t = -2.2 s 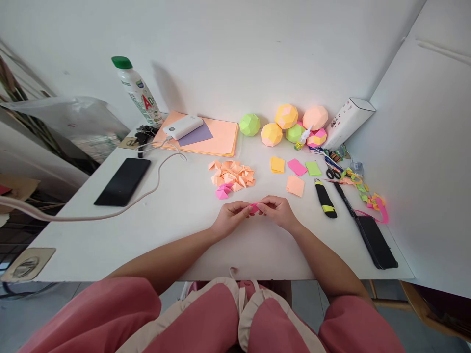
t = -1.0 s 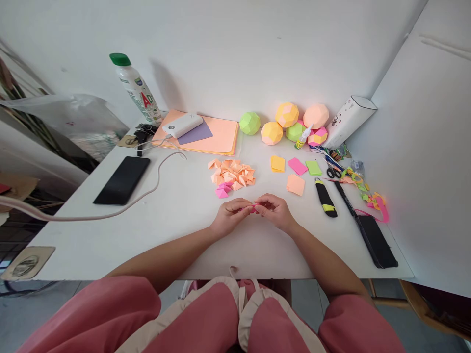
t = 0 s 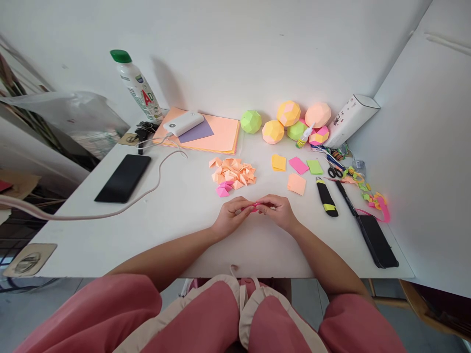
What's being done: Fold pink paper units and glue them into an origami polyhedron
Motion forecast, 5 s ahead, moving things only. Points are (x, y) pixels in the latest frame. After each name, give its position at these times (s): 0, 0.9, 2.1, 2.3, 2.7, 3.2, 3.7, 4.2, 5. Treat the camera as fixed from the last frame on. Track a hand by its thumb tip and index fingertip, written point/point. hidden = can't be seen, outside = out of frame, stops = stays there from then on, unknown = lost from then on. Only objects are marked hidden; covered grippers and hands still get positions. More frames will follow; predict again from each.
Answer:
left hand: (253, 208)/(258, 208) (254, 209)/(253, 212) (253, 206)/(247, 213) (252, 205)/(245, 213) (251, 200)/(254, 211) (250, 199)/(251, 210) (251, 200)/(252, 213) (249, 199)/(245, 212) (255, 204)/(255, 212)
right hand: (257, 207)/(255, 205) (258, 210)/(260, 213) (261, 207)/(264, 210) (261, 206)/(264, 210) (262, 205)/(258, 207) (259, 209)/(255, 204) (257, 208)/(256, 208) (254, 216)/(248, 211) (257, 211)/(253, 214)

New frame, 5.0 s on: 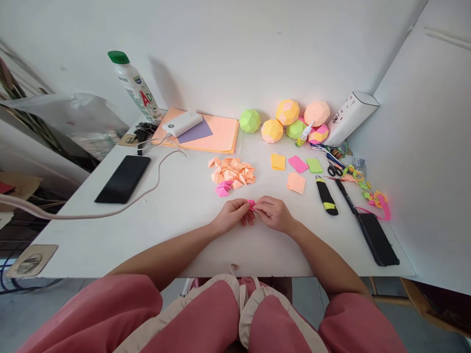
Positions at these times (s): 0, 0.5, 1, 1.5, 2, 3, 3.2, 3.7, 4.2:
left hand: (254, 203)/(254, 211) (253, 209)/(258, 213) (254, 212)/(258, 216) (257, 209)/(257, 215) (256, 207)/(253, 216) (254, 203)/(249, 213) (254, 203)/(249, 213) (256, 205)/(252, 210) (253, 200)/(252, 205)
right hand: (257, 210)/(253, 213) (254, 207)/(259, 209) (254, 207)/(257, 209) (256, 202)/(259, 206) (254, 206)/(256, 209) (256, 209)/(260, 210) (257, 210)/(261, 211) (255, 209)/(257, 210) (257, 205)/(260, 205)

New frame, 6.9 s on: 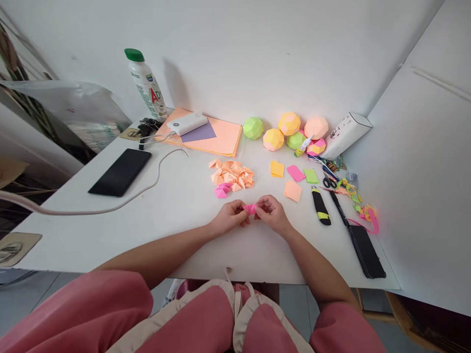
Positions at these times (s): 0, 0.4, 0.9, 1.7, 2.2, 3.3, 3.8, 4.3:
pink folded paper unit: (250, 209) (248, 208) (250, 206) (251, 207) (249, 207) (238, 201) (233, 197) (233, 197)
left hand: (253, 210)/(247, 214) (250, 202)/(249, 206) (249, 212)/(254, 203) (252, 215)/(256, 203) (247, 215)/(253, 202) (250, 227)/(253, 228) unknown
right hand: (254, 208)/(257, 205) (253, 215)/(246, 211) (252, 214)/(249, 214) (252, 214)/(257, 201) (255, 214)/(251, 206) (243, 199)/(248, 207) (229, 238)/(231, 211) (226, 239)/(229, 213)

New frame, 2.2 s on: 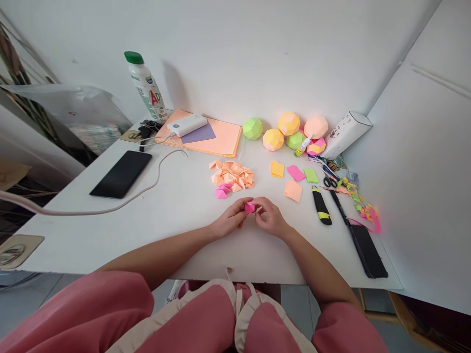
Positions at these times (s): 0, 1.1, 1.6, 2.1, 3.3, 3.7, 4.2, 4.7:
pink folded paper unit: (249, 207) (239, 201) (233, 197) stops
small glue bottle with yellow label: (302, 147) (302, 147) (302, 147) (302, 147) (297, 149) (255, 212) (257, 215) (253, 216)
translucent glue cap: (309, 138) (309, 138) (309, 138) (309, 138) (307, 141) (267, 202) (276, 205) (326, 185)
left hand: (247, 215)/(253, 202) (251, 227)/(253, 228) unknown
right hand: (256, 214)/(252, 206) (243, 199)/(249, 207) (229, 239)/(232, 211) (227, 240)/(229, 213) (294, 150)/(295, 150) (252, 220)/(254, 204) (274, 203)/(269, 205) (332, 187)/(332, 188)

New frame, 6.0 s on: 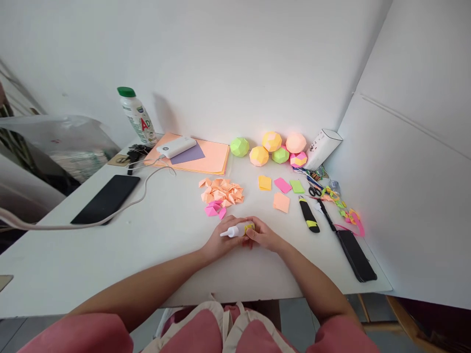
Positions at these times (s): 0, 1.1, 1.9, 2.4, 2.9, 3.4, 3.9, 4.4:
small glue bottle with yellow label: (239, 229) (306, 193) (264, 216) (279, 204) (305, 194) (299, 195) (298, 196) (293, 192)
left hand: (248, 236)/(249, 222) (245, 250)/(252, 247) (246, 238)/(248, 211) (243, 225)/(244, 232) (184, 192)/(187, 184) (203, 197)/(205, 190) stops
right hand: (249, 229)/(243, 223) (318, 192)/(313, 186) (280, 205)/(267, 205) (294, 196)/(281, 196) (305, 193)/(310, 186) (294, 195)/(298, 188) (294, 195)/(297, 190) (284, 197)/(286, 196)

